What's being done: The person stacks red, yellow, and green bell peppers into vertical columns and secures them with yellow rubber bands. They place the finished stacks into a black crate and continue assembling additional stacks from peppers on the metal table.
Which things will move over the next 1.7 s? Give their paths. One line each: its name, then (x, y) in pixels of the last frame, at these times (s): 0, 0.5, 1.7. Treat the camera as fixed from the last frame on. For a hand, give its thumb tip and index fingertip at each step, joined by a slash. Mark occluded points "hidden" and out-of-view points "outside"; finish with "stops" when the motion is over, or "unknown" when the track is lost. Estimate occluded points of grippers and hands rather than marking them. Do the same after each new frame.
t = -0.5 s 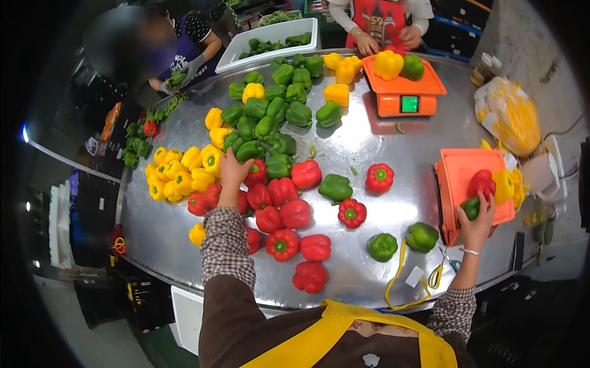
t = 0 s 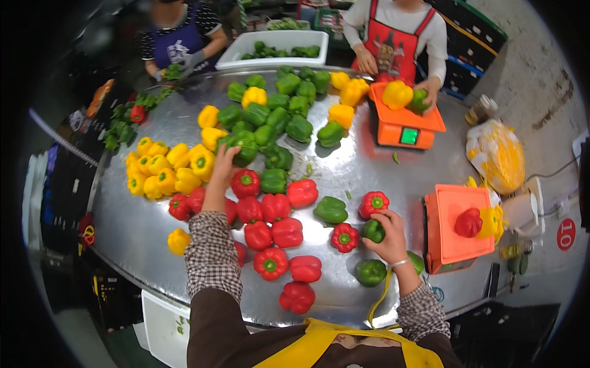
small green bell pepper: (372, 230) hidden (392, 243)
large green bell pepper: (242, 147) (386, 233) (445, 226)
left hand: (236, 146)/(237, 143) (378, 230)/(386, 217) (372, 337)/(372, 329)
right hand: (368, 239)/(377, 216) (382, 263)/(416, 217) (362, 310)/(361, 300)

